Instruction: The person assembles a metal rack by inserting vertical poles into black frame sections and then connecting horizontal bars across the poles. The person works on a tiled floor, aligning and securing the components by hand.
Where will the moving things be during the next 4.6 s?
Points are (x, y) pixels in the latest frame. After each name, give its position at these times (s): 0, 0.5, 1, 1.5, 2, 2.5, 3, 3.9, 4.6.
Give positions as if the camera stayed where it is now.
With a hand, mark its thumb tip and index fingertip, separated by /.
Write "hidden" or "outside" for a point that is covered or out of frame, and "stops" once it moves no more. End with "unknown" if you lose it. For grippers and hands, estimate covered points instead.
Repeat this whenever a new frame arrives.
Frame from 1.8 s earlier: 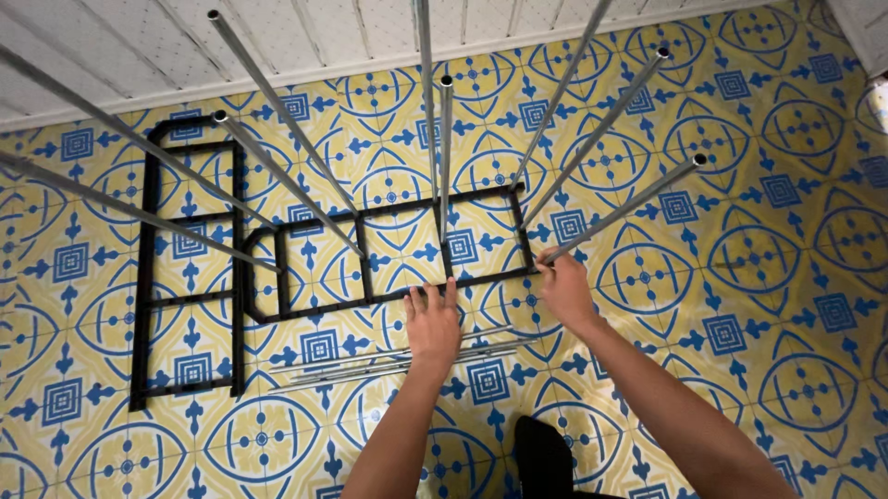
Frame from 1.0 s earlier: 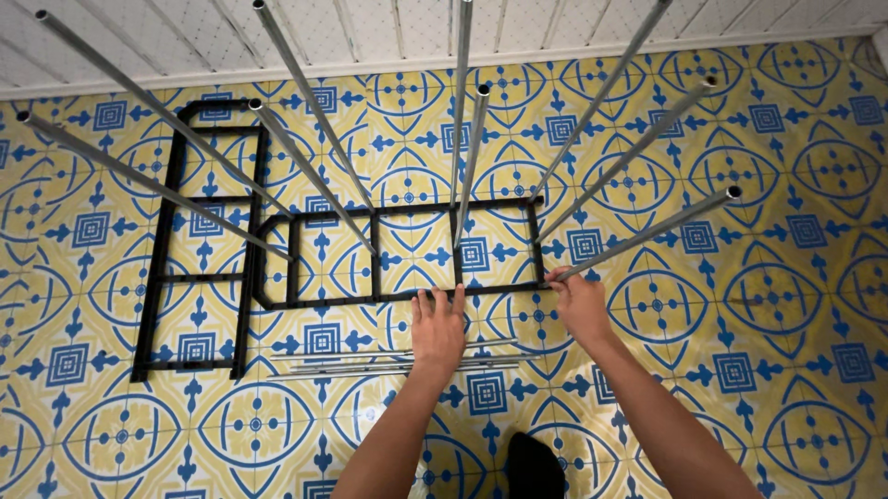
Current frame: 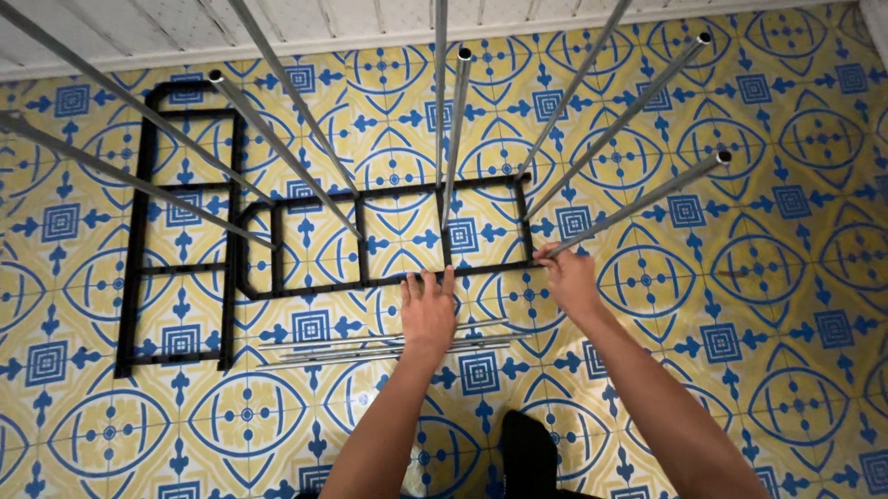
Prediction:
silver metal pole: (382, 337) (382, 337) (382, 337) (357, 326) (358, 290) (349, 273) (341, 274) (343, 235) (418, 175)
left hand: (447, 299)/(447, 265) (443, 300)/(447, 265) (401, 335)/(402, 319) (379, 328)/(380, 324) (376, 296)/(366, 290) (360, 276)/(345, 273) (354, 269)/(346, 269) (345, 253)/(349, 245) (432, 220)/(440, 218)
right hand: (545, 255)/(540, 251) (542, 257)/(540, 250) (479, 326)/(474, 307) (474, 322)/(460, 312) (425, 296)/(429, 287) (380, 276)/(400, 272) (371, 267)/(389, 272) (474, 274)/(458, 262) (438, 285)/(439, 282)

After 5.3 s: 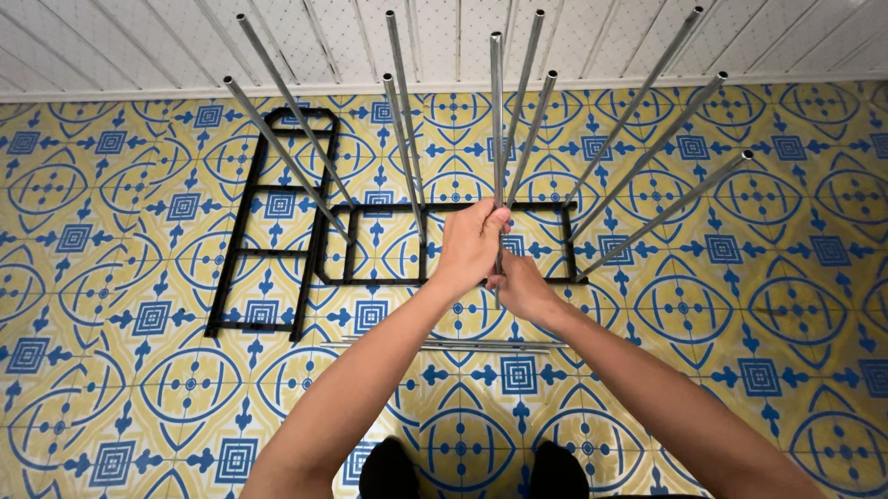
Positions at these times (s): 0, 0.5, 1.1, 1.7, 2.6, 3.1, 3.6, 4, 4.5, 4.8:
silver metal pole: (498, 166) (507, 189) (602, 165) (616, 169) (571, 210) (551, 203) (550, 223) stops
left hand: (504, 209)/(505, 219) (508, 223)/(504, 208) (439, 300)/(441, 270) (428, 313)/(422, 276) (428, 316)/(425, 273) (428, 316)/(425, 272) (427, 315)/(424, 272) (427, 314)/(424, 271) (424, 308)/(426, 276) (422, 303)/(427, 275)
right hand: (494, 276)/(493, 271) (501, 267)/(504, 266) (526, 253)/(525, 251) (523, 254)/(523, 246) (507, 268)/(508, 267) (504, 266)/(505, 266) (505, 268)/(505, 267) (502, 269)/(503, 266) (510, 274)/(504, 272) (513, 278)/(507, 272)

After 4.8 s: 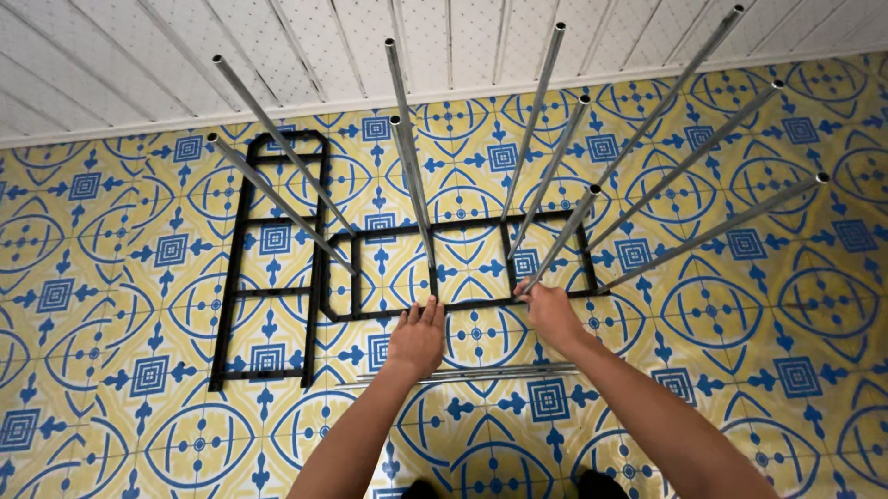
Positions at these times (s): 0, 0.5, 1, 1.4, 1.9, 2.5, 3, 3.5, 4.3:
left hand: (436, 334)/(438, 303) (437, 330)/(440, 298) (555, 279)/(547, 257) (548, 274)/(543, 257) (550, 274)/(544, 255) (545, 276)/(546, 261) (543, 275)/(544, 264) (544, 274)/(543, 263) (445, 321)/(433, 292)
right hand: (528, 297)/(521, 291) (525, 294)/(522, 288) (519, 298)/(521, 290) (523, 289)/(523, 290) (523, 292)/(531, 278) (538, 276)/(532, 289) (537, 273)/(533, 288) (540, 273)/(533, 283) (520, 294)/(515, 289)

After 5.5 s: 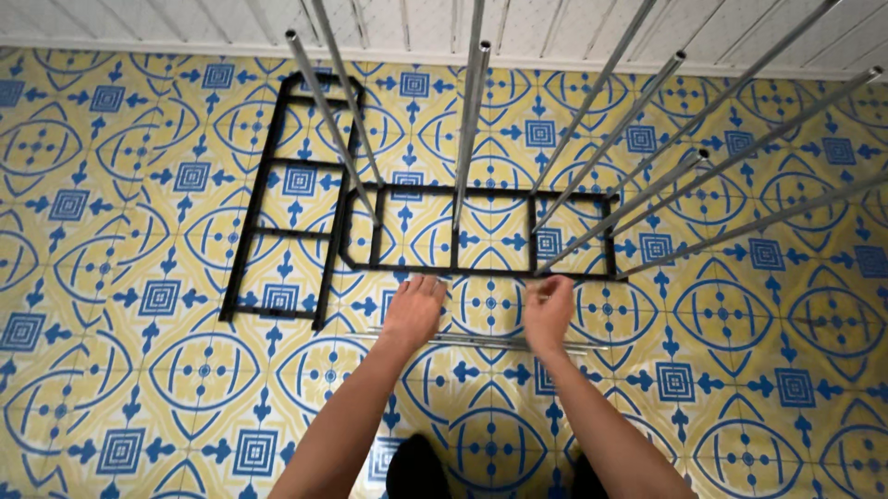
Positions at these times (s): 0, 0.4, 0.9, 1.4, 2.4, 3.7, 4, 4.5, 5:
silver metal pole: (479, 338) (483, 341) (479, 326) (506, 261) (539, 158) (547, 186) (540, 187) (538, 190) (536, 205)
left hand: (433, 310)/(441, 286) (418, 331)/(425, 323) (416, 320)/(422, 312) (385, 296)/(395, 274) (449, 273)/(446, 266) (396, 304)/(394, 270) (382, 298)/(394, 269) (394, 304)/(402, 272) (394, 307)/(401, 271)
right hand: (531, 284)/(546, 283) (457, 350)/(461, 336) (471, 330)/(470, 326) (428, 325)/(423, 318) (450, 264)/(451, 253) (465, 262)/(462, 260) (463, 262)/(461, 259) (470, 260)/(467, 254) (471, 260)/(466, 253)

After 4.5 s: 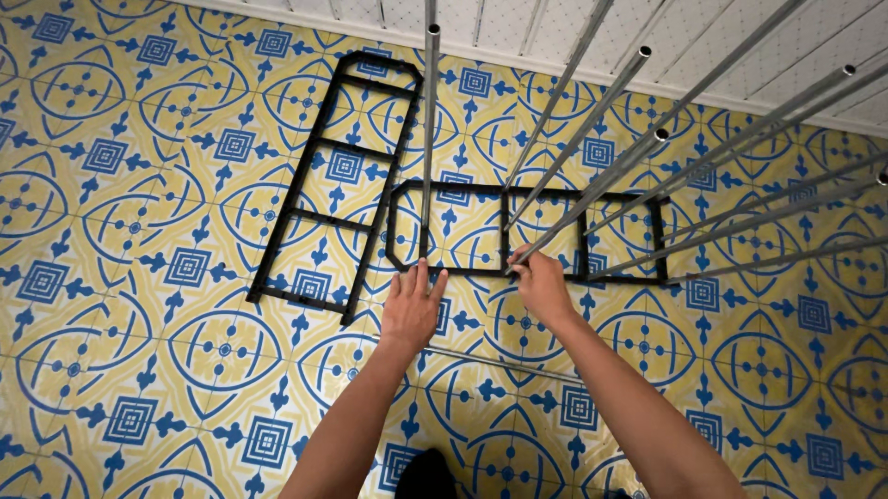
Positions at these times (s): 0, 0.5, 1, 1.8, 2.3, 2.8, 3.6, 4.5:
silver metal pole: (586, 200) (581, 214) (581, 218) (574, 216) (579, 219) (578, 213) (592, 209) (587, 215)

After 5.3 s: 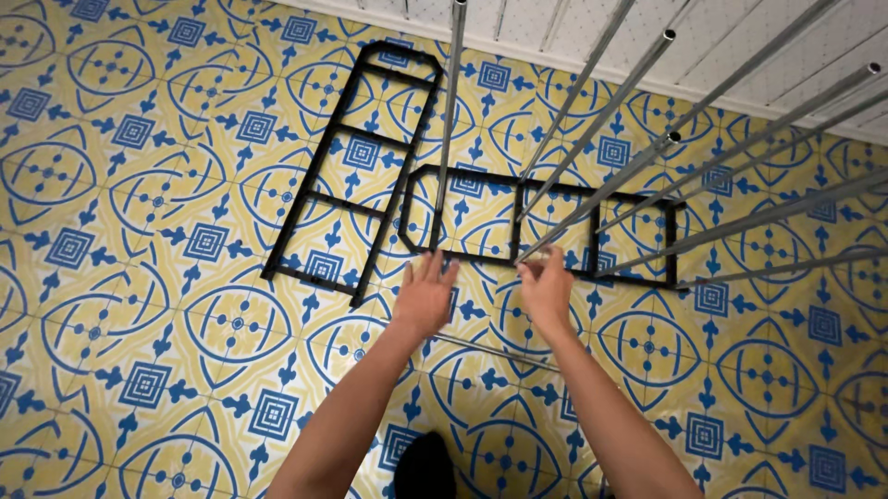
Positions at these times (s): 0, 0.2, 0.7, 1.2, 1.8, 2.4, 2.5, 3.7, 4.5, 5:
silver metal pole: (499, 352) (499, 352) (498, 348) (541, 286) (364, 181) (346, 181) (346, 179) (436, 183) stops
left hand: (443, 301)/(453, 265) (443, 322)/(448, 306) (427, 335)/(434, 327) (417, 304)/(424, 296) (410, 268)/(400, 261) (417, 237)/(408, 227) (419, 237)/(410, 228) (434, 243)/(425, 238) (436, 236)/(437, 227) (436, 234)/(433, 231)
right hand: (522, 263)/(539, 249) (490, 310)/(497, 303) (475, 340)/(475, 333) (477, 309)/(469, 299) (497, 292)/(485, 265) (488, 292)/(478, 257) (485, 297)/(478, 259) (485, 295)/(475, 258) (481, 296)/(474, 256) (480, 303)/(474, 256)

